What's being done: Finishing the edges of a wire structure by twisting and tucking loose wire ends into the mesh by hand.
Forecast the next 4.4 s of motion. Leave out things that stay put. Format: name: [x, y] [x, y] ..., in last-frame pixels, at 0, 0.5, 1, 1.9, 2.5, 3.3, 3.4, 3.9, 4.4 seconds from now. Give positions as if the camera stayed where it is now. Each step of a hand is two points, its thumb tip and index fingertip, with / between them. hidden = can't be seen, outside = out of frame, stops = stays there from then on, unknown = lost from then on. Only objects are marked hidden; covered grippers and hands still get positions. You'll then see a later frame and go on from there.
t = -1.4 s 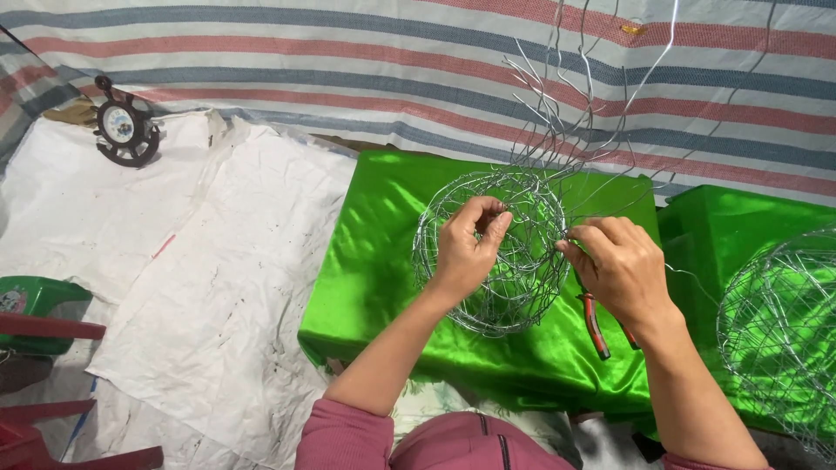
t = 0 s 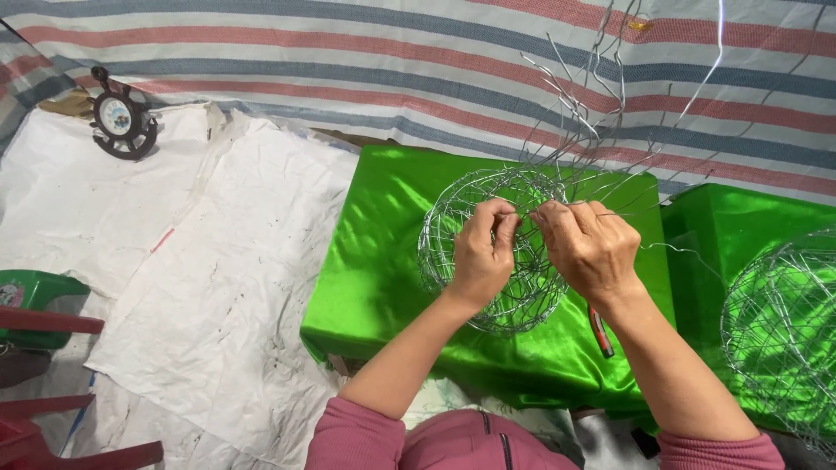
left hand: [509, 213]/[515, 211] [514, 214]/[521, 214] [517, 217]/[519, 205] [522, 217]/[522, 216] [522, 212]/[524, 215] [521, 218]/[521, 223] [521, 218]/[521, 227] [527, 216]/[527, 219] [529, 220]/[524, 224]
right hand: [549, 206]/[550, 209] [553, 226]/[543, 222] [555, 221]/[559, 222] [555, 215]/[558, 215] [562, 223]/[565, 217] [547, 195]/[553, 195] [548, 197]/[556, 199] [582, 207]/[583, 210] [580, 224]/[588, 225]

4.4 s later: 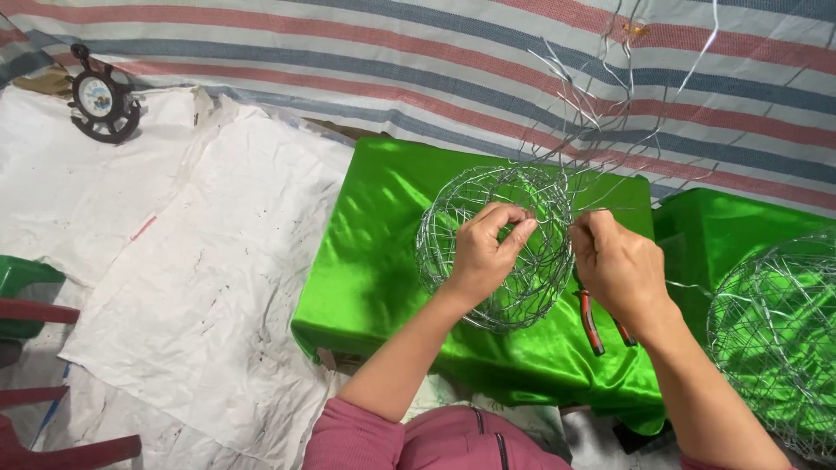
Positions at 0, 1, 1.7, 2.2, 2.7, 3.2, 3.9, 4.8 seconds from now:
small silver wire mesh ball with long loose ends: [496, 247] [497, 245] [498, 248] [500, 245] [504, 252] [505, 253] [507, 252] [515, 255]
left hand: [532, 221]/[526, 225] [542, 220]/[528, 246] [554, 245]/[535, 248] [544, 227]/[537, 219] [566, 190]/[567, 176] [567, 189]/[567, 192] [567, 175]/[561, 198] [551, 191]/[566, 182]
right hand: [580, 228]/[588, 229] [564, 218]/[572, 238] [581, 213]/[586, 223] [584, 235]/[588, 226] [592, 237]/[591, 227] [605, 195]/[601, 211] [628, 197]/[611, 211] [613, 190]/[599, 186]

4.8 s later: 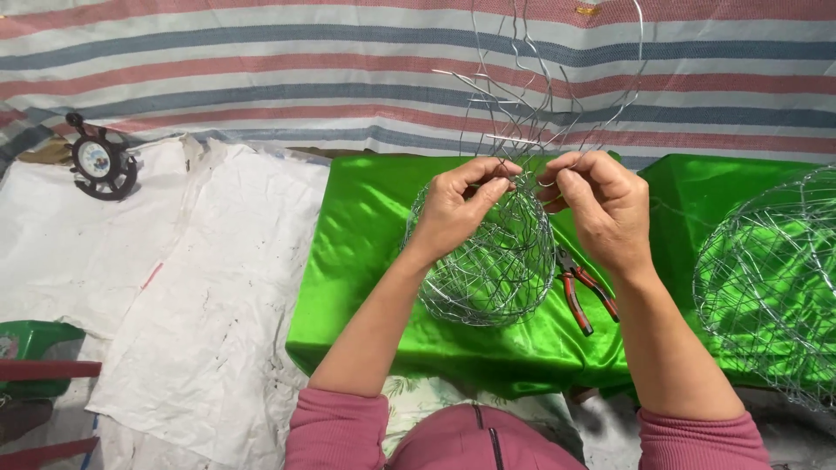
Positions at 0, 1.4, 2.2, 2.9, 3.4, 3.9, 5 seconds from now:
left hand: [504, 181]/[517, 171] [415, 150]/[445, 188] [501, 192]/[507, 178] [501, 207]/[484, 216] [497, 207]/[498, 201] [514, 198]/[518, 194] [526, 198]/[515, 210]
right hand: [562, 172]/[550, 170] [543, 190]/[534, 192] [551, 191]/[539, 178] [548, 178]/[551, 176] [523, 176]/[512, 164] [570, 211]/[543, 217] [528, 200]/[572, 161]

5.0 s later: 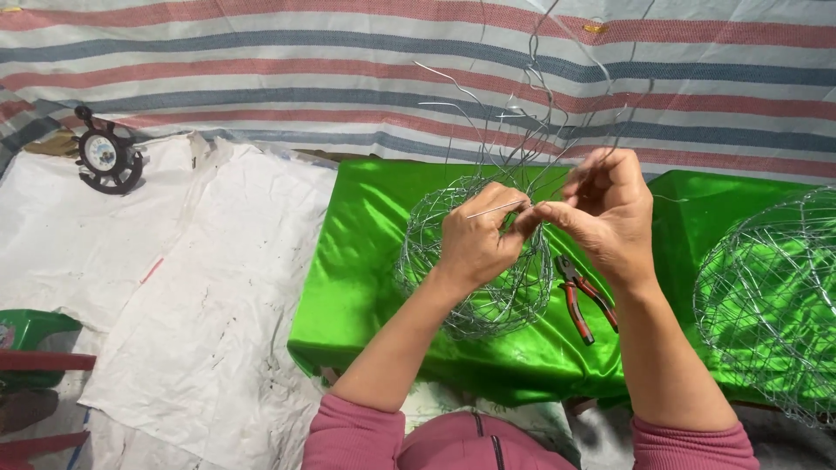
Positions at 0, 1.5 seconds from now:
left hand: [535, 205]/[523, 216] [564, 233]/[556, 208]
right hand: [536, 206]/[581, 170] [594, 139]/[567, 180]

